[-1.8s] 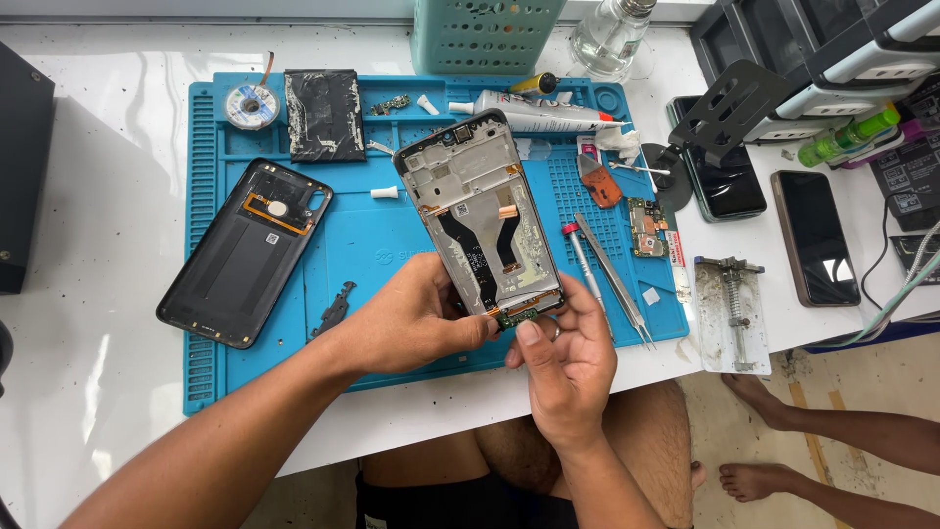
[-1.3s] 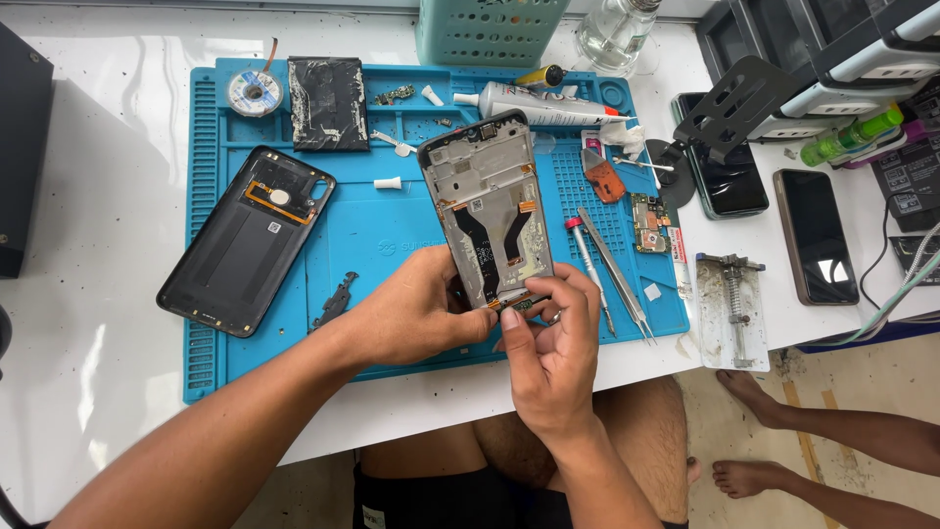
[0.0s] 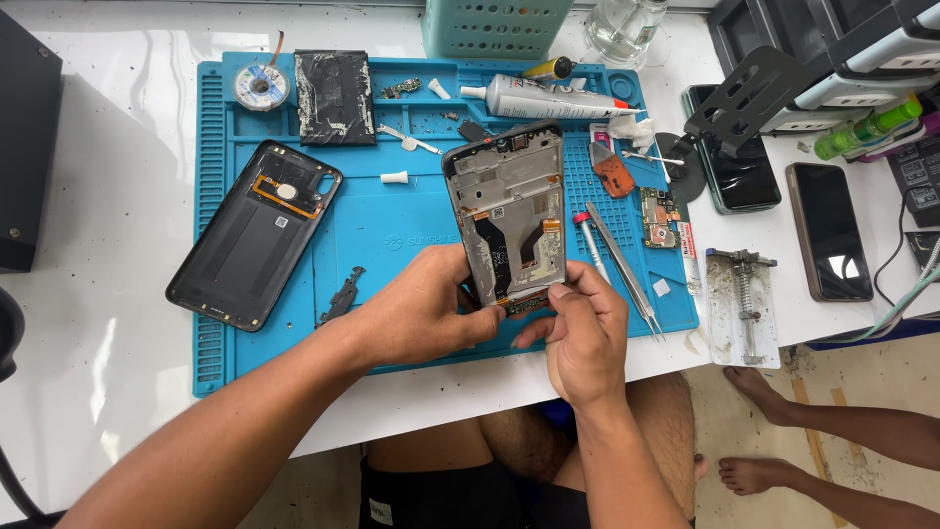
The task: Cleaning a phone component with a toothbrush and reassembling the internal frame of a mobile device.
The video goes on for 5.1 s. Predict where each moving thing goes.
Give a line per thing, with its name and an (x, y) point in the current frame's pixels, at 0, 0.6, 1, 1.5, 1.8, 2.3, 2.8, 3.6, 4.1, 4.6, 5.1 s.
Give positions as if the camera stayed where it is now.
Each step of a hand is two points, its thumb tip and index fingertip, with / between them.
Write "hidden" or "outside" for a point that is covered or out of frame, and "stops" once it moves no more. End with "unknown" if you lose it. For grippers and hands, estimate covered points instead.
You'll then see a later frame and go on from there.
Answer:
opened phone frame with flex cables: (510, 217) (506, 212) (506, 213) (502, 213) (504, 215) (501, 213) (504, 215) (502, 221) (401, 129) (335, 93) (354, 101)
left hand: (506, 307)/(507, 292) (507, 300)/(507, 289) (510, 310)/(517, 301) (520, 317)/(524, 305) (528, 324)/(528, 309) (535, 319)/(530, 308) (532, 314)/(526, 310) (520, 311)/(524, 312) (431, 193)/(449, 202) (372, 141)/(354, 188) (390, 154)/(365, 201)
right hand: (556, 290)/(536, 271) (556, 297)/(537, 271) (538, 297)/(535, 272) (534, 298)/(533, 278) (531, 301)/(532, 282) (531, 300)/(530, 285) (533, 301)/(529, 289) (537, 302)/(531, 288) (536, 305)/(524, 283) (370, 324)/(330, 304) (415, 319)/(397, 291)

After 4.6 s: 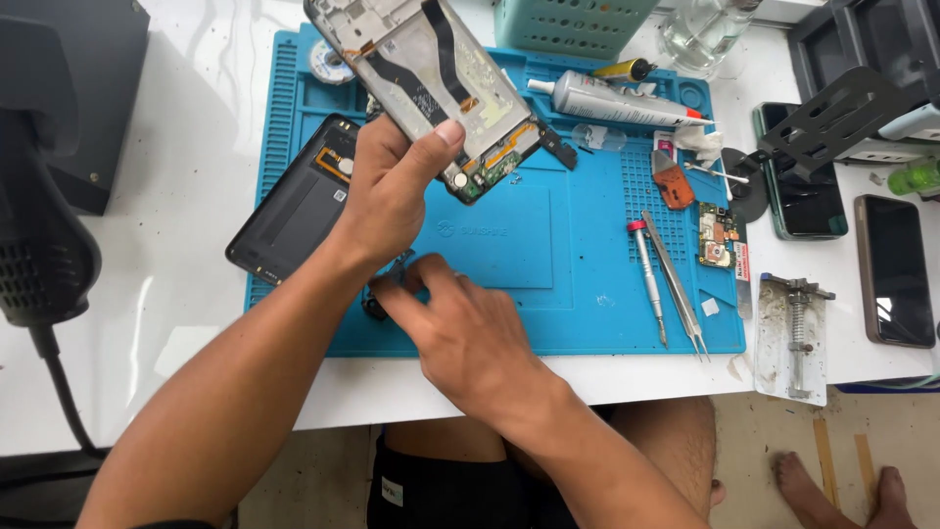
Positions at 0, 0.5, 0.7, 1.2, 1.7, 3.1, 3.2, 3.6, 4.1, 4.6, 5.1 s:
opened phone frame with flex cables: (426, 76) (444, 86) (468, 100) (456, 96) (457, 98) (569, 239) (570, 248) (572, 257) (561, 263) (559, 268) (563, 261)
black plastic speaker module: (555, 147) (555, 147) (555, 147) (584, 144) (659, 151) (732, 312) (723, 316) (693, 328) (702, 333) (679, 340) (665, 343)
left hand: (455, 128)/(427, 173) (472, 143)/(437, 188) (500, 147)/(503, 195) (498, 154)/(515, 199) (497, 161)/(517, 201) (556, 274)/(496, 289) (558, 280)/(497, 296) (562, 293)/(493, 294) (543, 280)/(484, 282) (544, 288)/(485, 295) (569, 283)/(511, 283)
right hand: (420, 311)/(383, 286) (465, 311)/(452, 281) (582, 216)/(571, 201) (576, 164)/(580, 147) (627, 187)/(627, 186) (713, 317)/(713, 298) (705, 317)/(703, 299) (688, 322)/(690, 305) (690, 324)/(687, 309) (659, 332)/(658, 316) (653, 341)/(653, 323)

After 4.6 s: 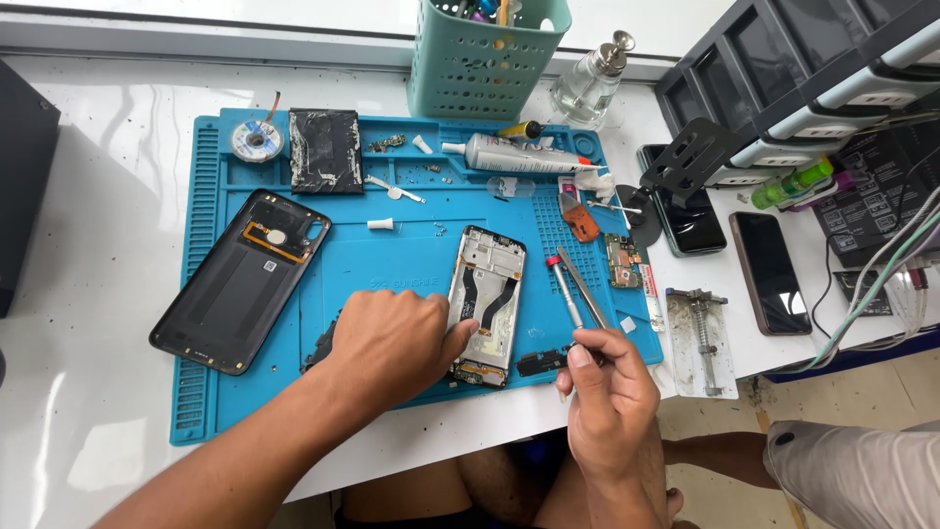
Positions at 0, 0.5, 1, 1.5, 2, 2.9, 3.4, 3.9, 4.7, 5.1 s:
black plastic speaker module: (558, 359) (552, 364) (514, 322) (489, 316) (468, 326) (477, 287) (476, 282) (481, 289) (498, 302) (497, 304)
yellow toothbrush: hidden hidden hidden hidden hidden hidden hidden hidden (561, 349) (579, 324)
left hand: (475, 325)/(421, 340) (493, 319)/(441, 326) (499, 330)/(506, 311) (499, 326)/(501, 291) (461, 276)/(479, 308) (470, 287)/(469, 274) (477, 284)/(491, 266) (476, 302)/(491, 258) (487, 316)/(498, 323) (483, 312)/(497, 321)
right hand: (578, 352)/(576, 337) (575, 360)/(573, 344) (556, 346)/(563, 342) (514, 365)/(523, 356) (608, 336)/(624, 329) (563, 165)/(570, 117) unknown

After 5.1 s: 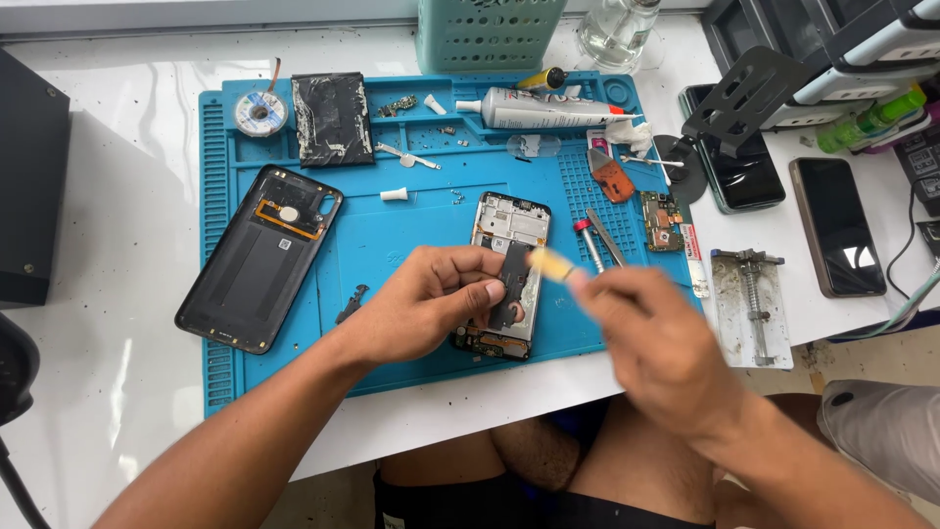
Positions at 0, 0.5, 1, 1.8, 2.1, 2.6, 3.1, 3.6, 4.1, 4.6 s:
black plastic speaker module: (510, 285) (506, 288) (514, 289) (511, 292) (515, 304) (497, 280) (489, 267) (482, 256) (498, 260) (505, 258)
yellow toothbrush: (609, 298) (618, 314) (579, 340) (617, 304) (586, 309) (605, 314) (692, 306) (657, 316) (572, 374) (546, 380)
left hand: (504, 288)/(519, 297) (491, 284)/(533, 275) (501, 281)/(538, 286) (496, 281)/(532, 284) (504, 290)/(534, 296) (500, 294)/(525, 281) (499, 272)/(503, 280) (487, 254)/(494, 269) (500, 278)/(499, 289) (504, 284)/(504, 300)
right hand: (594, 312)/(578, 279) (608, 327)/(601, 281) (581, 333)/(535, 305) (609, 311)/(587, 274) (558, 314)/(556, 259) (546, 302)/(567, 248) (646, 274)/(659, 276) (606, 322)/(598, 306) (564, 400)/(583, 321) (534, 410)/(554, 340)

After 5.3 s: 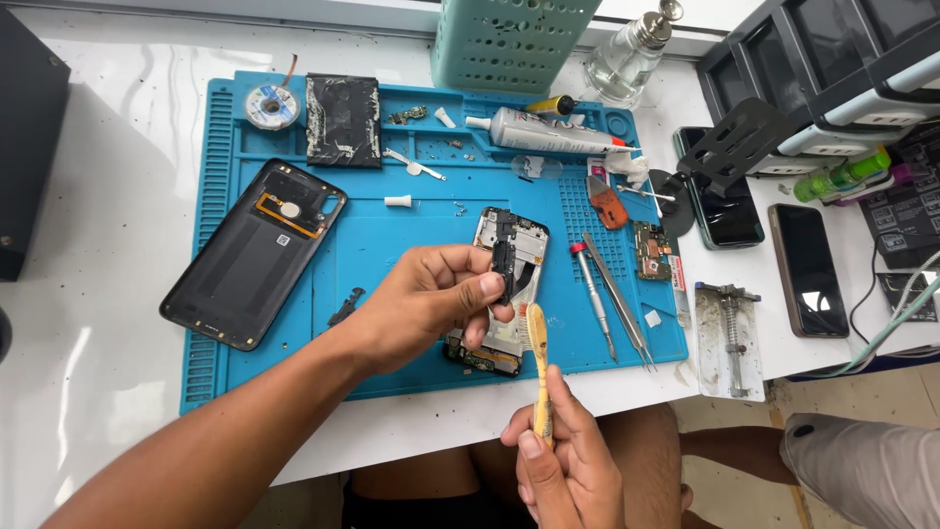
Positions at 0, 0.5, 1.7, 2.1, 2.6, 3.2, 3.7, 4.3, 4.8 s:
black plastic speaker module: (502, 262) (519, 289) (505, 257) (492, 248) (489, 256) (497, 266) (496, 259) (495, 262) (499, 274)
yellow toothbrush: (543, 404) (539, 388) (521, 390) (521, 389) (531, 412) (534, 378) (570, 356) (548, 356) (575, 360)
left hand: (501, 285)/(500, 297) (516, 319)/(506, 333) (500, 291)/(493, 310) (490, 278)/(490, 295) (478, 278)/(487, 297) (485, 288)/(478, 309) (482, 283)/(479, 306) (484, 281)/(474, 304) (488, 289)/(475, 307)
right hand: (530, 439)/(554, 369) (526, 424)/(551, 352) (512, 419)/(532, 354) (511, 413)/(529, 349) (527, 441)/(541, 375) (530, 400)/(543, 346) (551, 393)/(574, 338) (539, 390)/(562, 334) (560, 387)/(585, 335)

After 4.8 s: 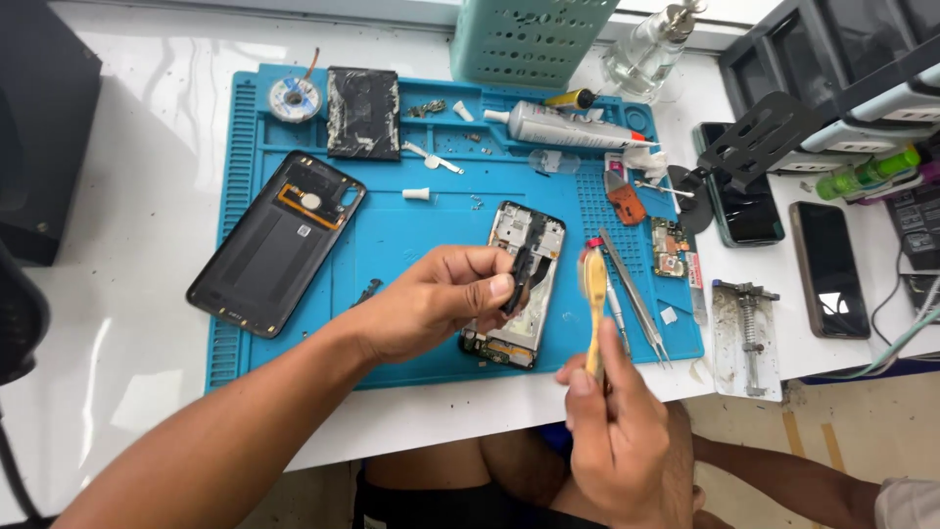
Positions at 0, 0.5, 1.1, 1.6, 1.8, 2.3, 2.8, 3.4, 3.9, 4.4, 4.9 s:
black plastic speaker module: (521, 264) (522, 260) (528, 260) (527, 258) (528, 259) (529, 257) (532, 257) (521, 264) (510, 269) (504, 266) (508, 288)
yellow toothbrush: (595, 353) (575, 391) (541, 378) (543, 381) (543, 383) (551, 374) (549, 374) (558, 376) (585, 359) (554, 385) (570, 393)
left hand: (511, 280)/(497, 298) (510, 279)/(500, 300) (512, 285)/(503, 303) (515, 284)/(505, 306) (514, 282)/(499, 305) (517, 278)/(500, 302) (519, 281)/(509, 307) (517, 291)/(517, 283) (515, 293)/(525, 290) (516, 296)/(525, 292) (518, 314)/(529, 314)
right hand: (579, 379)/(606, 328) (562, 410)/(590, 360) (539, 401)/(551, 355) (539, 402)/(552, 350) (539, 403)/(551, 350) (542, 394)/(560, 340) (542, 394)/(555, 339) (552, 405)/(573, 342) (570, 394)/(595, 332) (546, 411)/(560, 350) (562, 424)/(589, 359)

